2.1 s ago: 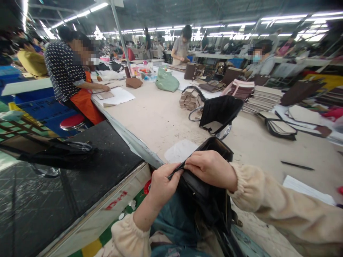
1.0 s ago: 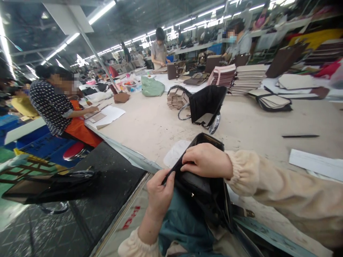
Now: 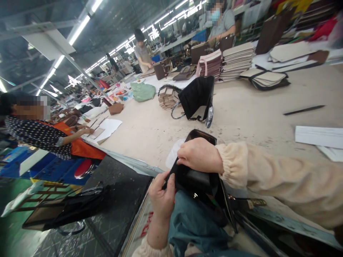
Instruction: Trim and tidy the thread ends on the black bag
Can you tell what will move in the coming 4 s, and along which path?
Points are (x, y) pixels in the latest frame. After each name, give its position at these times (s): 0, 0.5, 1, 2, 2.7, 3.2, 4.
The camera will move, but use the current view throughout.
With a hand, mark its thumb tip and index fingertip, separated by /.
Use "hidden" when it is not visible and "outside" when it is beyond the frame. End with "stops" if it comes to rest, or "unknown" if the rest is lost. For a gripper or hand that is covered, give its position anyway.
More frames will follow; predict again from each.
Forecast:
black handbag with gold hardware: (199, 177) (199, 176) (199, 177) (197, 176) (197, 175) (200, 170) (201, 169)
left hand: (173, 178)/(173, 173) (174, 173)/(174, 170) (173, 172)/(174, 173) (173, 170)/(173, 174) (172, 166)/(173, 171) (175, 164)/(176, 165) (177, 165)/(178, 167)
right hand: (178, 160)/(185, 159) (179, 160)/(186, 159) (178, 160)/(185, 158) (176, 158)/(183, 156) (175, 156)/(182, 155) (183, 154)/(187, 152) (183, 149)/(189, 147)

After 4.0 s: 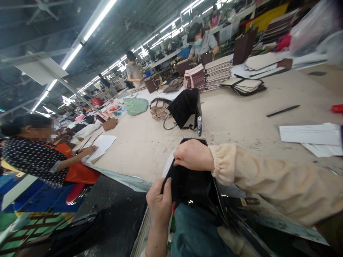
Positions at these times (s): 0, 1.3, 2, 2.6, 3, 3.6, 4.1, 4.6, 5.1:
black handbag with gold hardware: (195, 182) (189, 178) (187, 176) (187, 178) (189, 179) (190, 175) stops
left hand: (170, 180)/(171, 182) (163, 173)/(164, 169) (164, 170)/(167, 170) (161, 168)/(165, 172) (166, 160)/(169, 161) (167, 161)/(170, 161) (168, 161)/(170, 161) (168, 161)/(170, 162) (168, 160)/(170, 165)
right hand: (174, 163)/(181, 160) (169, 159)/(168, 155) (169, 157)/(171, 154) (168, 158)/(171, 156) (169, 157)/(169, 153) (175, 154)/(177, 152) (174, 152)/(171, 147) (174, 152)/(175, 149) (174, 152)/(175, 149)

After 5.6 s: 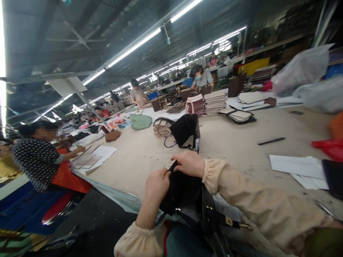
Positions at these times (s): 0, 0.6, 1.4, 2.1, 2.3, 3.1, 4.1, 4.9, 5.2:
black handbag with gold hardware: (187, 193) (186, 190) (188, 189) (188, 187) (189, 187) (189, 186) (190, 187) (196, 202) (198, 182)
left hand: (169, 172)/(168, 177) (169, 173)/(168, 180) (173, 168)/(174, 172) (175, 168)/(175, 173) (175, 168)/(175, 174) (177, 164)/(177, 167) (181, 161)/(178, 166) (176, 161)/(177, 165) (165, 169)/(168, 177)
right hand: (175, 168)/(172, 160) (177, 164)/(176, 160) (178, 163)/(179, 161) (183, 158)/(184, 157) (183, 158)/(184, 157) (185, 158)/(185, 157) (184, 157)/(181, 151) (234, 221)/(224, 188) (239, 182)/(223, 158)

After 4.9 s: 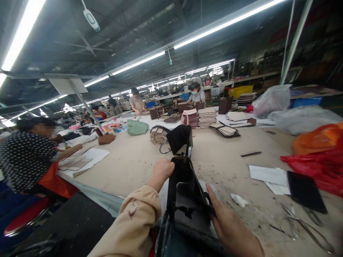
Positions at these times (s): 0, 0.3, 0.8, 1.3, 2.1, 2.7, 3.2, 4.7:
black handbag with gold hardware: (186, 200) (189, 181) (184, 222) (190, 205) (185, 202) stops
left hand: (171, 164)/(171, 168) (161, 168)/(164, 176) (165, 238)/outside (185, 192)/(185, 186) (190, 185)/(188, 184) (190, 183)/(188, 184) (190, 182)/(187, 184) (188, 177)/(186, 182)
right hand: (216, 214)/(209, 186) (221, 181)/(209, 161) (204, 190)/(190, 179) (202, 183)/(192, 171) (211, 190)/(197, 170) (200, 186)/(194, 165) (275, 156)/(267, 164) (199, 181)/(197, 181)

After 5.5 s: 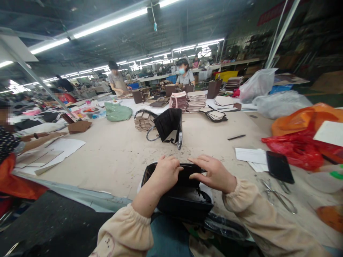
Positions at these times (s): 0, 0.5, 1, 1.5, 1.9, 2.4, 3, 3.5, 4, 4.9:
left hand: (182, 167)/(179, 172) (181, 166)/(178, 172) (180, 165)/(177, 170) (180, 165)/(177, 170) (172, 165)/(169, 170) (170, 161)/(167, 166) stops
right hand: (192, 176)/(188, 160) (186, 169)/(184, 169) (186, 167)/(184, 170) (186, 166)/(184, 170) (187, 165)/(184, 168) (186, 162)/(182, 162) (187, 165)/(183, 160) (186, 162)/(182, 159) stops

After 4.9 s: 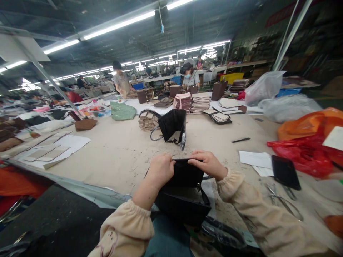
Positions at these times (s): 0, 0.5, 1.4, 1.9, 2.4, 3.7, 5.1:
black handbag with gold hardware: (182, 191) (181, 191) (180, 191) (183, 191) (183, 193) (182, 194) (180, 200)
left hand: (173, 161)/(171, 165) (174, 160)/(172, 164) (167, 164)/(164, 168) (166, 160)/(162, 165) (166, 162)/(163, 166) (161, 169)/(158, 172) (158, 164)/(156, 167)
right hand: (190, 161)/(188, 161) (184, 163)/(183, 153) (180, 160)/(183, 162) (180, 160)/(184, 163) (180, 164)/(183, 164) (171, 164)/(176, 166) (164, 165)/(170, 167)

